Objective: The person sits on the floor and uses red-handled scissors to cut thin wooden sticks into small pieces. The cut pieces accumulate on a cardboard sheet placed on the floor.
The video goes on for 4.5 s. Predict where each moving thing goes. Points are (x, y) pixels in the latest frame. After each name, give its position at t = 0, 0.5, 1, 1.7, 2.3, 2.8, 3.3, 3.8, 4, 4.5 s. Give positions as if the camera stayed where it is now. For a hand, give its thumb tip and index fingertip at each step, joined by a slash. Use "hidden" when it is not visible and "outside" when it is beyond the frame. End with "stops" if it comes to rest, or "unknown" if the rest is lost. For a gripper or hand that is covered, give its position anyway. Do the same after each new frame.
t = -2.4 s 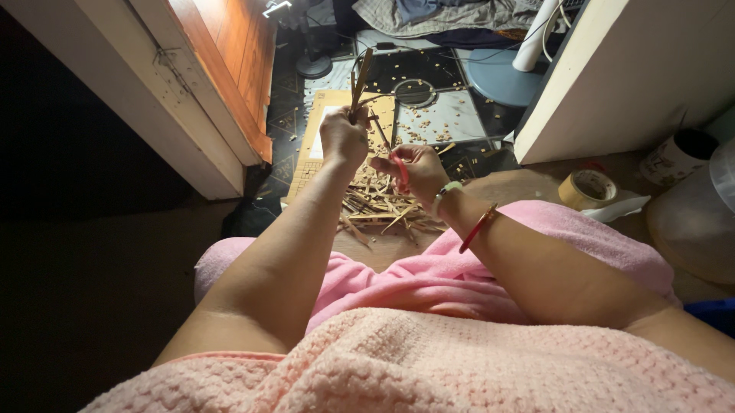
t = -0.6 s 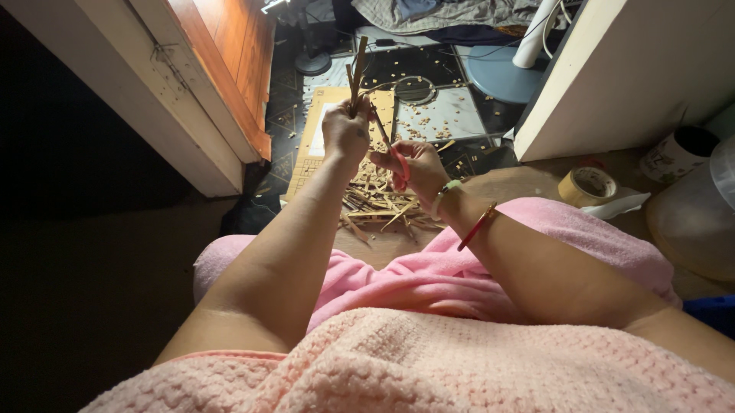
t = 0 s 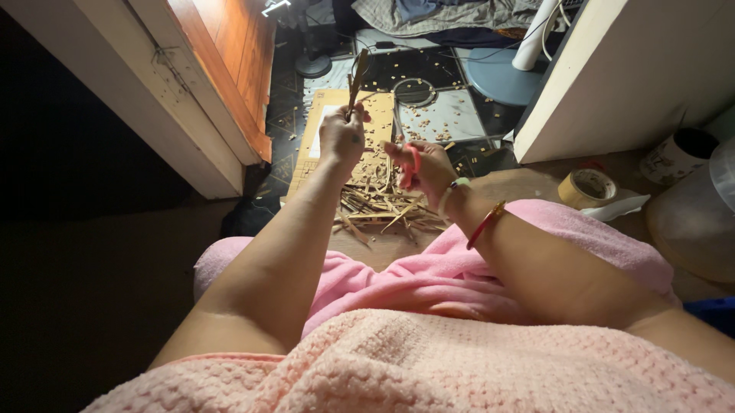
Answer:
red-handled scissors: (407, 147) (414, 133) (413, 134) (414, 131) (411, 137) (415, 131) (417, 137) (414, 136) stops
bunch of thin wooden sticks: (349, 111) (361, 118) (329, 113) (341, 110) (337, 111) (347, 111) stops
left hand: (359, 102)/(367, 118) (374, 117)/(379, 134) (347, 100)/(352, 122) (367, 111)/(363, 123) (363, 115)/(361, 123) (378, 121)/(367, 128) (377, 120)/(359, 128) stops
right hand: (388, 145)/(401, 160) (403, 127)/(407, 147) (397, 135)/(405, 147) (402, 130)/(407, 145) (396, 141)/(407, 151) (410, 129)/(405, 154) (404, 136)/(415, 152) (402, 133)/(417, 157) (399, 137)/(412, 153) (401, 133)/(412, 152)

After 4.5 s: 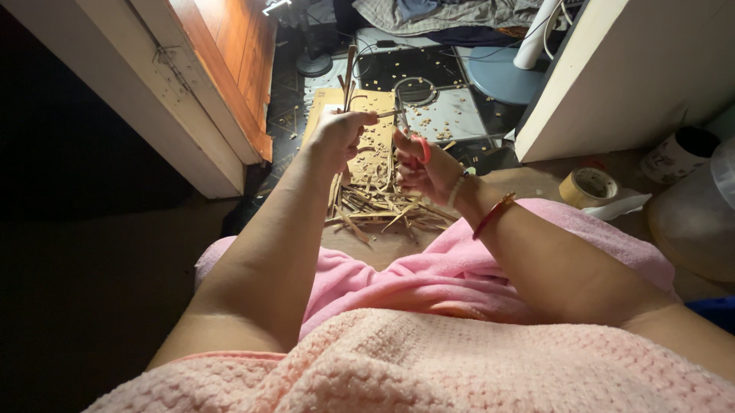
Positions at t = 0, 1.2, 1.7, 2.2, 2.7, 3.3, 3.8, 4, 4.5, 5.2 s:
left hand: (375, 118)/(356, 127) (377, 118)/(360, 123) (380, 120)/(367, 127) (381, 118)/(374, 123) (373, 112)/(367, 119) (373, 114)/(369, 124) (370, 107)/(361, 116) (376, 110)/(374, 121) stops
right hand: (401, 132)/(411, 151) (390, 140)/(402, 158) (385, 143)/(409, 164) (383, 143)/(407, 164) (385, 144)/(411, 163) (383, 141)/(408, 160) (388, 137)/(413, 162) (385, 139)/(411, 161) (386, 142)/(416, 166) (386, 147)/(410, 166)

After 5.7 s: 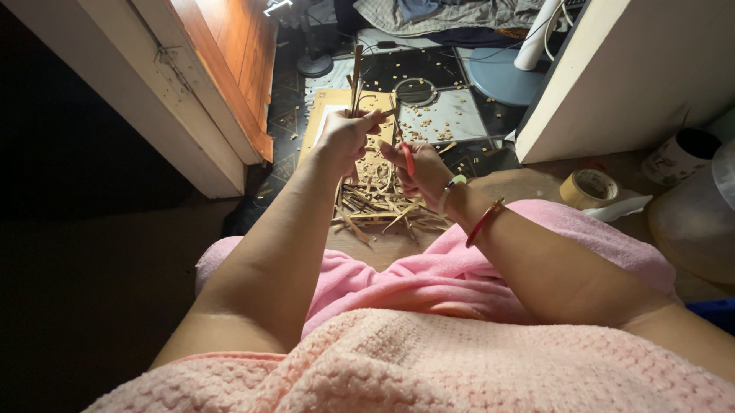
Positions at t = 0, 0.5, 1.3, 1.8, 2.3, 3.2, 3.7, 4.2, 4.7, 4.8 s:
red-handled scissors: (403, 142) (402, 142) (400, 143) (401, 147) (401, 144) (401, 141) (408, 137) (420, 128) stops
bunch of thin wooden sticks: (353, 110) (355, 109) (353, 108) (357, 109) (359, 109) (354, 108) (362, 104) (371, 117) (364, 126) (360, 127)
left hand: (381, 114)/(380, 122) (382, 110)/(382, 121) (383, 105)/(379, 118) (385, 108)/(379, 121) (385, 108)/(380, 118) (385, 109)/(363, 101) (364, 95)/(366, 106) (379, 113)/(376, 126) (388, 129)/(371, 137) (381, 131)/(364, 143)
right hand: (385, 145)/(405, 162) (385, 144)/(410, 165) (383, 144)/(409, 166) (381, 149)/(397, 166) (384, 144)/(412, 168) (384, 141)/(408, 166) (389, 136)/(412, 162) (406, 122)/(425, 154) (403, 131)/(425, 154) (403, 130)/(425, 152)

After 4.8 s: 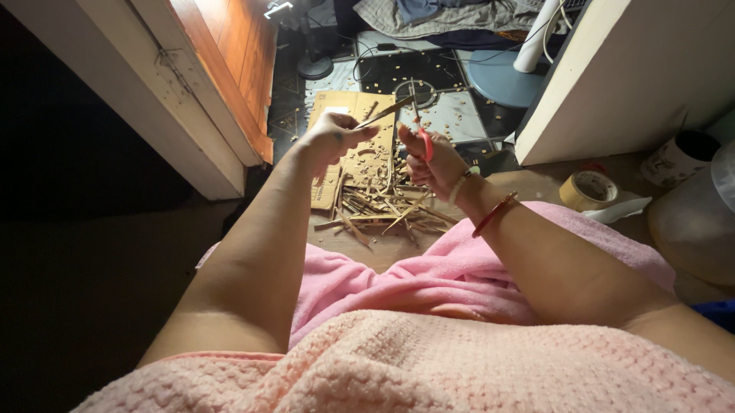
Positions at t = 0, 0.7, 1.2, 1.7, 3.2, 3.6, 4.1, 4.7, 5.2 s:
red-handled scissors: (420, 128) (421, 126) (420, 127) (422, 127) (420, 133) (418, 137) (415, 140) stops
bunch of thin wooden sticks: (358, 126) (318, 106) (325, 106) (325, 108) (342, 111) (340, 110) (333, 109) (340, 113) (343, 119)
left hand: (380, 130)/(362, 141) (299, 80)/(343, 94) (348, 89)/(348, 99) (353, 96)/(352, 106) (373, 118)/(370, 134) (372, 113)/(369, 132) (358, 114)/(360, 131) (372, 118)/(368, 136) (372, 131)/(368, 145)
right hand: (402, 128)/(424, 151) (405, 125)/(427, 152) (407, 126)/(426, 154) (408, 125)/(429, 155) (407, 134)/(429, 160) (400, 140)/(423, 157) (402, 139)/(426, 165) (394, 144)/(413, 159) (398, 141)/(425, 166)

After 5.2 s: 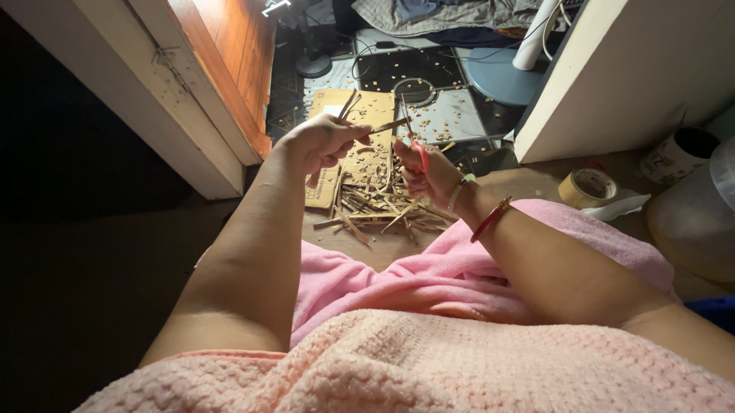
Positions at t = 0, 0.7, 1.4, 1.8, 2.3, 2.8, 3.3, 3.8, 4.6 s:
right hand: (397, 141)/(424, 166) (395, 144)/(421, 169) (390, 147)/(415, 166) (392, 146)/(412, 164) (394, 142)/(418, 167) (387, 151)/(411, 167) (391, 151)/(411, 166) (392, 141)/(412, 167) (383, 151)/(402, 167)

